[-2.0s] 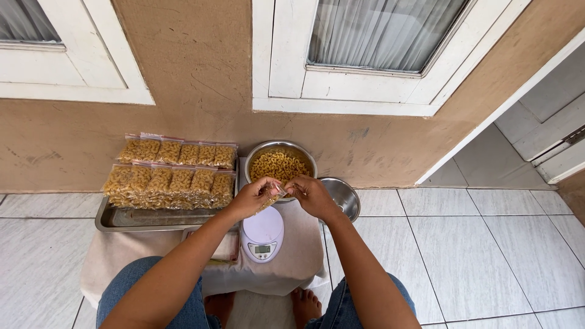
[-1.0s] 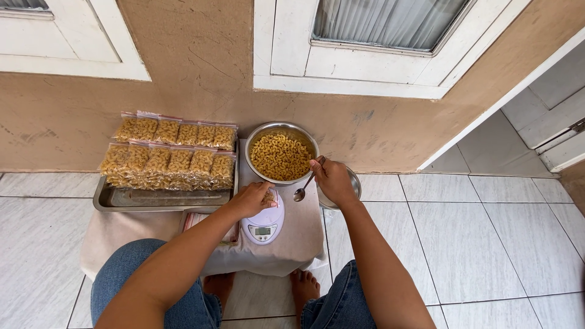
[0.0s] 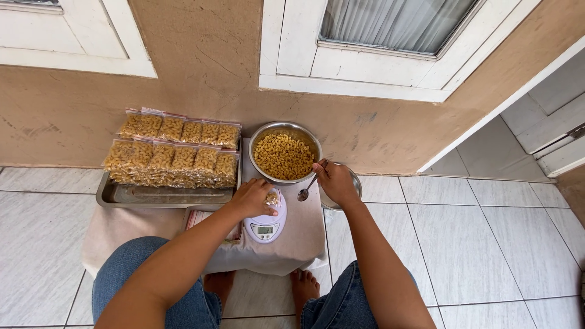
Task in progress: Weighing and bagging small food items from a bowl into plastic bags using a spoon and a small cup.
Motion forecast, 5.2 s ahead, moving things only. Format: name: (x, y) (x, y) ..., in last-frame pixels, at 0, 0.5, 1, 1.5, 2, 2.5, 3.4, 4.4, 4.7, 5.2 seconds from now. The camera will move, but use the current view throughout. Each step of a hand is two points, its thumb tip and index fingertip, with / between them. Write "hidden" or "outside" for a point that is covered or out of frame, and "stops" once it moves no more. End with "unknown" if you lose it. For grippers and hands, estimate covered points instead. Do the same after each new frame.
small zip bag of macaroni snacks: (271, 197) (270, 198) (261, 164) (267, 154) (259, 149) (257, 177) (266, 201) (276, 198) (277, 197) (265, 180)
metal spoon: (313, 182) (311, 173) (297, 139) (299, 139) (311, 133) (319, 141) (326, 157) (322, 163) (317, 168) (303, 158)
left hand: (275, 213)/(272, 188) (270, 203)/(268, 196) (263, 156)/(270, 156) (262, 150)/(268, 150) (259, 145)/(265, 150) (267, 169)/(268, 170) (268, 199)/(263, 184) (279, 210)/(275, 191) (279, 203)/(274, 191) (272, 172)/(274, 178)
right hand: (314, 164)/(317, 176) (318, 156)/(316, 169) (319, 132)/(307, 136) (324, 127)/(311, 135) (326, 130)/(319, 132) (333, 138)/(325, 140) (340, 150)/(333, 154) (334, 154)/(327, 160) (329, 158)/(322, 163) (323, 148)/(311, 152)

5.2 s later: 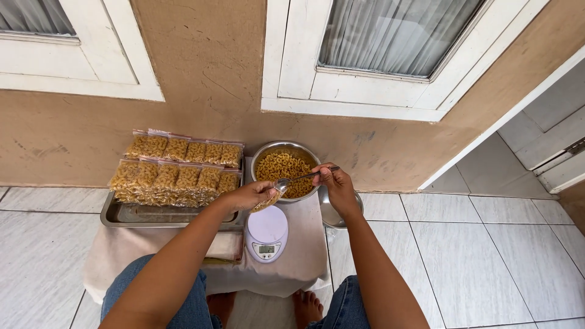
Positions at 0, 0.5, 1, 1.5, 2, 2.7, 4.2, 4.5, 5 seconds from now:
small zip bag of macaroni snacks: (268, 198) (265, 180) (262, 176) (267, 207) (271, 216) (264, 220) (276, 210) (265, 198) (267, 188)
metal spoon: (305, 176) (303, 167) (316, 157) (334, 163) (336, 169) (338, 170) (330, 169) (308, 169) (305, 169)
left hand: (275, 190)/(277, 196) (272, 177)/(275, 174) (270, 177)/(268, 174) (273, 217)/(270, 202) (276, 224)/(274, 208) (267, 204)/(261, 196) (280, 218)/(275, 209) (275, 188)/(274, 191) (273, 177)/(277, 182)
right hand: (324, 167)/(313, 171) (322, 154)/(310, 162) (339, 153)/(328, 155) (354, 160)/(344, 161) (355, 164)/(345, 165) (360, 163)/(349, 165) (351, 161)/(340, 164) (333, 155)/(319, 161) (324, 153)/(312, 162)

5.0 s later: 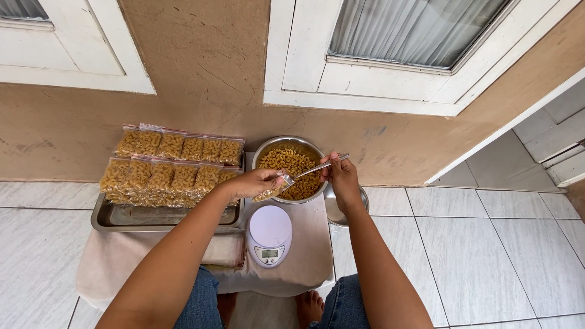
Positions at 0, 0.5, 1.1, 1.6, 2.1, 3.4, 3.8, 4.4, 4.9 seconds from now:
small zip bag of macaroni snacks: (272, 188) (270, 188) (275, 214) (267, 214) (268, 214) (270, 183) (269, 153) (280, 148) (282, 149)
metal spoon: (314, 169) (326, 159) (346, 164) (343, 169) (340, 173) (307, 174) (302, 172) hidden hidden
left hand: (279, 178)/(283, 181) (281, 181)/(281, 185) (281, 223)/(275, 209) (267, 213)/(260, 201) (236, 220)/(236, 215) (274, 175)/(277, 171) (257, 134)/(269, 131) (268, 133)/(278, 130) (283, 147)/(280, 139)
right hand: (335, 152)/(321, 161) (356, 151)/(341, 155) (365, 160)/(354, 162) (362, 164)/(352, 165) (359, 166)/(350, 168) (305, 164)/(306, 178) (312, 160)/(313, 163) (274, 155)/(279, 155) (278, 157)/(281, 156)

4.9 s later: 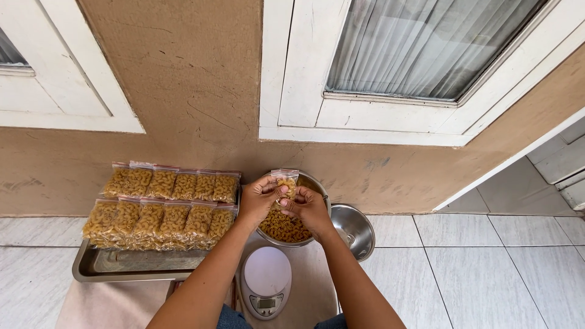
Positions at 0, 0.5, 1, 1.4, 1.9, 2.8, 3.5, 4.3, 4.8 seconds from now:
small zip bag of macaroni snacks: (285, 186) (284, 187) (287, 183) (290, 191) (291, 198) stops
left hand: (286, 187)/(282, 178) (286, 191)/(278, 173) (287, 197)/(279, 171) (287, 191)/(284, 179) (290, 191)/(290, 184) stops
right hand: (280, 199)/(284, 195) (281, 202)/(286, 196) (291, 194)/(294, 193) (292, 190)/(294, 186) (295, 190)/(295, 184) (296, 185)/(295, 183) (297, 183)/(295, 181) (294, 183)/(292, 180) (294, 183)/(291, 182)

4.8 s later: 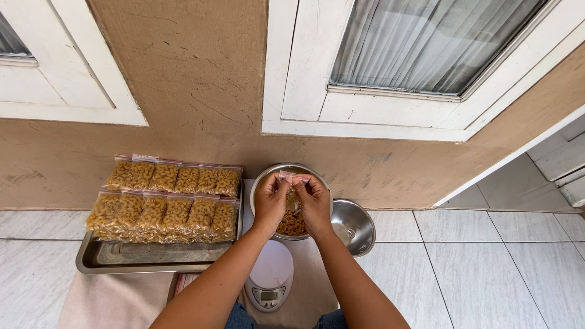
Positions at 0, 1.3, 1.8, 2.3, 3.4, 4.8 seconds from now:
small zip bag of macaroni snacks: (292, 192) (288, 195) (296, 186) (296, 188) (197, 169) hidden
left hand: (289, 182)/(292, 184) (279, 180)/(284, 182) (293, 194)/(290, 187) (296, 195)/(292, 191) (196, 172)/(192, 169) (162, 183)/(149, 166)
right hand: (295, 178)/(292, 177) (302, 181)/(299, 177) (292, 190)/(296, 190) (301, 182)/(298, 191) (285, 211)/(286, 205) (237, 301)/(223, 287)

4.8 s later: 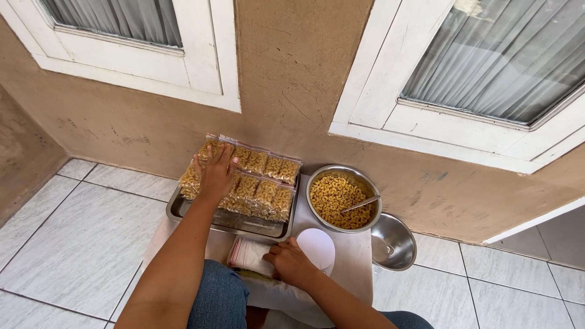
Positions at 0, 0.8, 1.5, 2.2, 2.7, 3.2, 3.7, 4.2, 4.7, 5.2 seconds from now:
empty clear zip bag: (256, 255) (324, 201) (350, 177) (338, 176) (340, 175) (344, 179) (343, 187) (343, 191) stops
left hand: (237, 159)/(228, 145) (303, 166)/(308, 177) (348, 188)/(342, 184) (336, 182)/(332, 183) (342, 186)/(337, 188) (346, 191)/(342, 191) (333, 186)/(339, 178) (343, 201)/(351, 180) (343, 197)/(348, 181) (345, 201)/(348, 181)
right hand: (277, 274)/(267, 258) (330, 197)/(325, 194) (346, 181)/(345, 183) (347, 189)/(340, 190) (350, 186)/(346, 184) (352, 187)/(352, 185) (346, 192)/(351, 189) (346, 194)/(351, 191) (348, 190)/(349, 188) (344, 193)/(345, 189)

